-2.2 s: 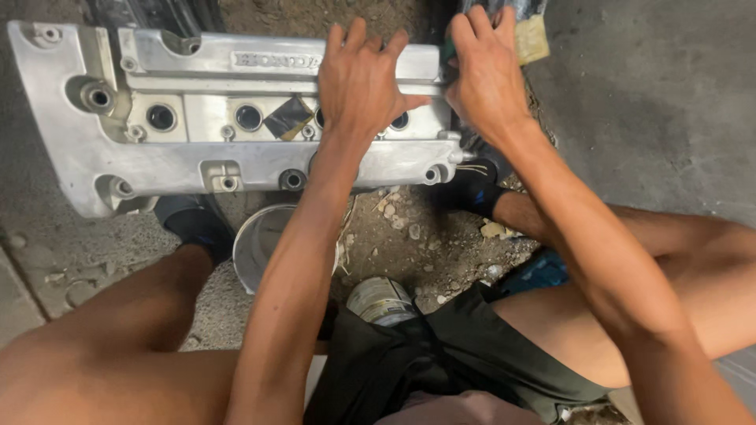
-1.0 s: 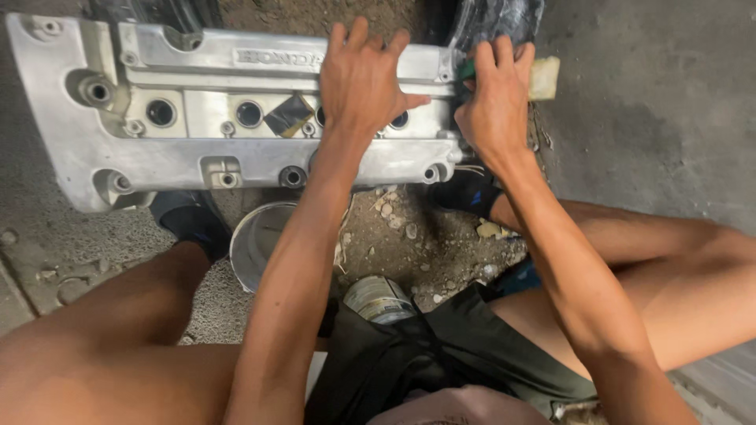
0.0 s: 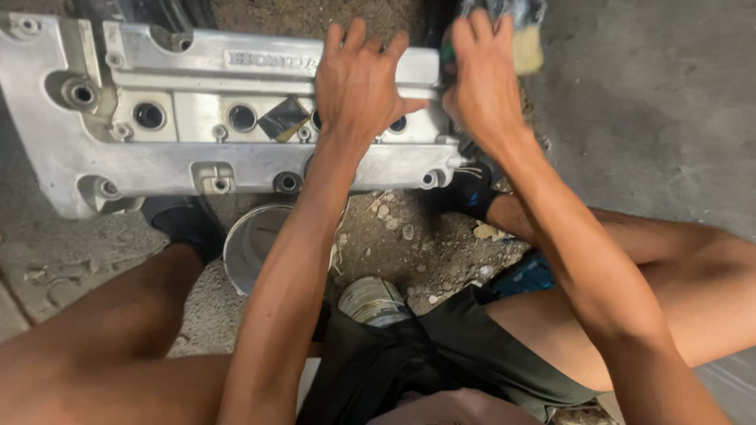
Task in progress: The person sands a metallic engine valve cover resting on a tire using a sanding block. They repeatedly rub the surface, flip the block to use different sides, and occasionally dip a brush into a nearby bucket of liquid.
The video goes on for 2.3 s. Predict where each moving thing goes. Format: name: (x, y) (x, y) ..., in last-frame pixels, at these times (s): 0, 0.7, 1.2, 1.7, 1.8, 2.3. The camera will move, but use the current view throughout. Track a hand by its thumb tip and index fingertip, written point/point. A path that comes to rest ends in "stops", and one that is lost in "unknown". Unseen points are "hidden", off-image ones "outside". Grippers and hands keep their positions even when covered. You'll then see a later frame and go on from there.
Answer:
green sanding block with sandpaper: (470, 52) (466, 70) (468, 52) (467, 46) (466, 70) outside
left hand: (422, 106)/(399, 36) (419, 103)/(396, 35) (418, 102)/(395, 37) (419, 104)/(394, 36) (419, 103)/(393, 34) (404, 97)/(378, 35)
right hand: (465, 88)/(452, 46) (453, 83)/(449, 31) (456, 88)/(452, 37) (453, 84)/(448, 37) (461, 95)/(454, 47) (601, 23)/(604, 1)

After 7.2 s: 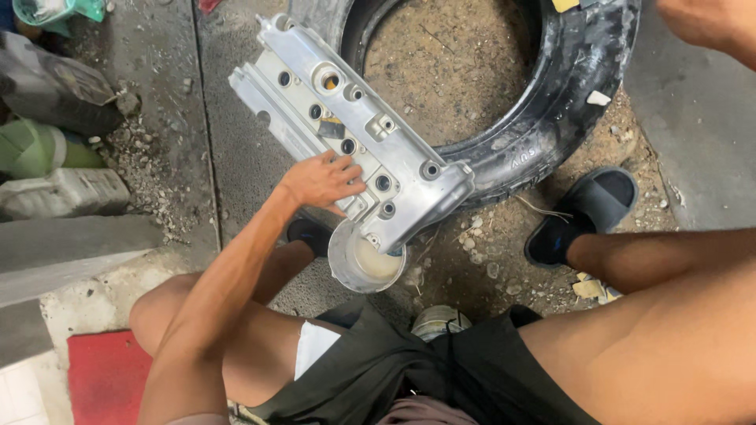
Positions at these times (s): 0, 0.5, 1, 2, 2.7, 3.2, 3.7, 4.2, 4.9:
silver Honda valve cover: (352, 132) (373, 128) (384, 130) (389, 131) (393, 110) (394, 113) (392, 113) (395, 122) (400, 131)
green sanding block with sandpaper: hidden hidden hidden outside (497, 150) (495, 149) (518, 181) (512, 148) (513, 140)
left hand: (345, 216)/(356, 185) (391, 211)/(394, 173) (421, 209)/(420, 165) (451, 200)/(442, 153) (463, 165)/(466, 120) (471, 159)/(473, 119) (485, 173)/(473, 120) (483, 175)/(476, 120) (487, 167)/(488, 114)

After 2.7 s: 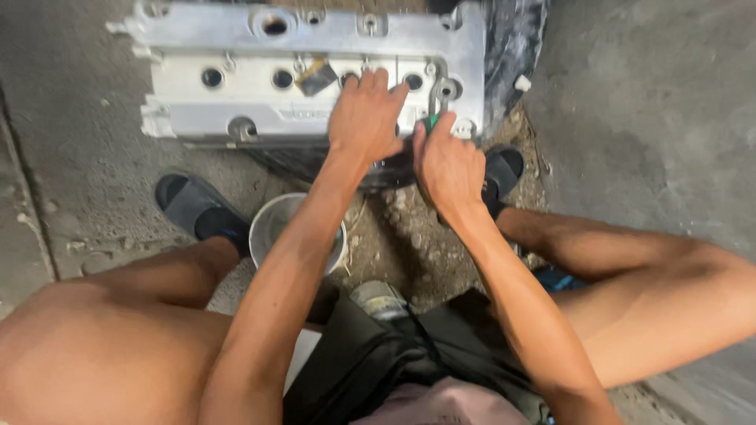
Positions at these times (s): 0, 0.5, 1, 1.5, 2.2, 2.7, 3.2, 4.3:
silver Honda valve cover: (313, 71) (315, 74) (313, 74) (316, 85) (322, 97) (323, 97) (323, 104) (319, 93)
green sanding block with sandpaper: (433, 125) (432, 124) (451, 156) (448, 123) (450, 116) (450, 122) (481, 141) (467, 138)
left hand: (391, 139)/(396, 91) (399, 133)/(404, 91) (412, 148)/(403, 92) (411, 150)/(407, 92) (413, 142)/(419, 87) (413, 135)/(417, 85) (425, 141)/(417, 82) (428, 142)/(422, 83)
right hand: (418, 123)/(443, 122) (420, 133)/(445, 131) (450, 160)/(467, 154) (457, 144)/(442, 112) (457, 138)/(446, 115) (454, 134)/(444, 114) (467, 144)/(484, 133) (455, 138)/(469, 119)

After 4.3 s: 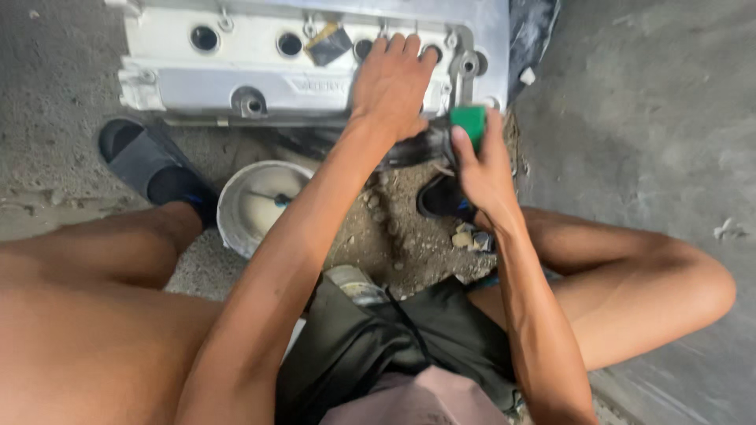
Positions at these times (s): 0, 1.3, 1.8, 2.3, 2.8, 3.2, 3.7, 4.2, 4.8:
silver Honda valve cover: (313, 50) (331, 36) stops
green sanding block with sandpaper: (468, 124) (499, 119) (521, 120) (533, 116) (534, 117) (533, 117) (523, 117) (526, 137) (508, 130)
left hand: (422, 123)/(427, 59) (456, 64)/(458, 22) (495, 100)/(485, 77) (521, 119)/(514, 89) (520, 116)/(526, 90) (520, 131)/(534, 96) (511, 135)/(521, 96) (511, 157)/(522, 128) (498, 149)/(494, 120)
right hand: (457, 123)/(472, 105) (493, 131)/(505, 92) (518, 131)/(531, 95) (518, 129)/(541, 96) (527, 130)/(543, 101) (525, 133)/(544, 107) (517, 134)/(536, 108) (509, 143)/(533, 91) (497, 135)/(499, 120)

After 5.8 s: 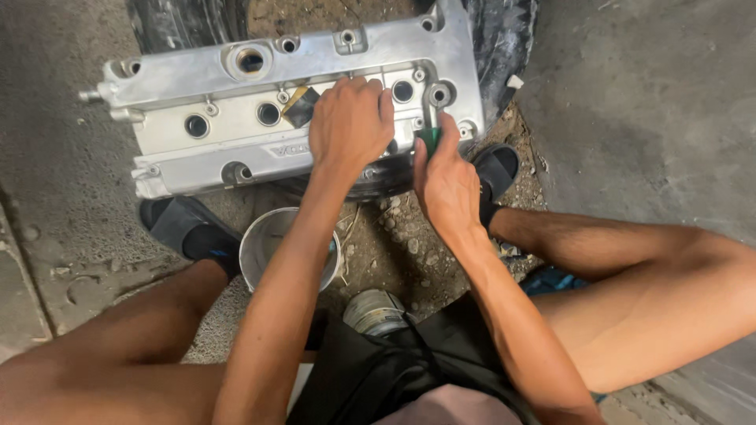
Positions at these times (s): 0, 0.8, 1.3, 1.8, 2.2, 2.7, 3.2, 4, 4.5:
green sanding block with sandpaper: (429, 141) (431, 137) (431, 138) (431, 130) (433, 154) (433, 136) (430, 147) (418, 127) (420, 141)
left hand: (385, 96)/(373, 102) (398, 97)/(381, 105) (395, 95)/(380, 104) (395, 97)/(383, 112) (398, 95)/(384, 108) (394, 94)/(381, 108) (397, 91)/(380, 100) (395, 83)/(378, 98) (390, 82)/(376, 99)
right hand: (420, 148)/(446, 125) (431, 154)/(445, 114) (430, 159)/(446, 113) (430, 159)/(443, 118) (429, 159)/(441, 117) (431, 159)/(443, 125) (435, 156)/(445, 115) (417, 147)/(426, 103) (419, 144)/(426, 106)

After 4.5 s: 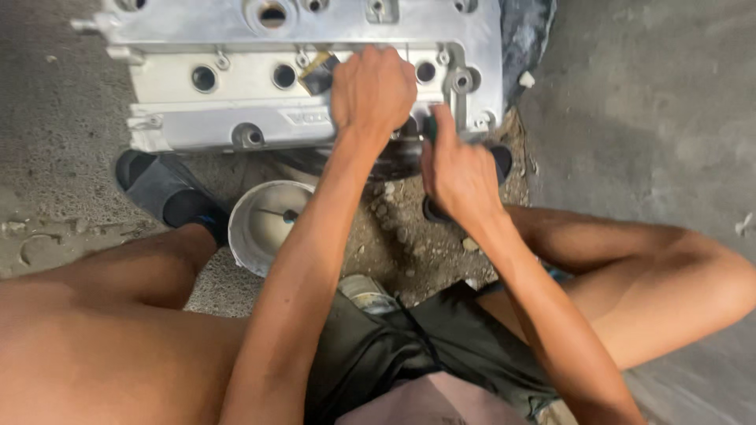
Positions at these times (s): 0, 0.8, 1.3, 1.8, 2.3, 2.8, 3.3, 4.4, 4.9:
green sanding block with sandpaper: (431, 128) (444, 134) (433, 123) (384, 112) (386, 108) (415, 123) (430, 120) (482, 19) (467, 7)
left hand: (405, 63)/(388, 79) (399, 59)/(383, 78) (367, 70)/(349, 84) (368, 47)/(348, 68) (364, 40)/(348, 64) (368, 50)/(346, 74) (361, 57)/(339, 81) (356, 82)/(345, 85) (355, 84)/(344, 90)
right hand: (429, 130)/(442, 92) (440, 145)/(455, 110) (427, 125)/(440, 87) (397, 124)/(408, 82) (383, 128)/(395, 86) (424, 133)/(439, 94) (431, 138)/(439, 103) (455, 40)/outside (440, 35)/outside

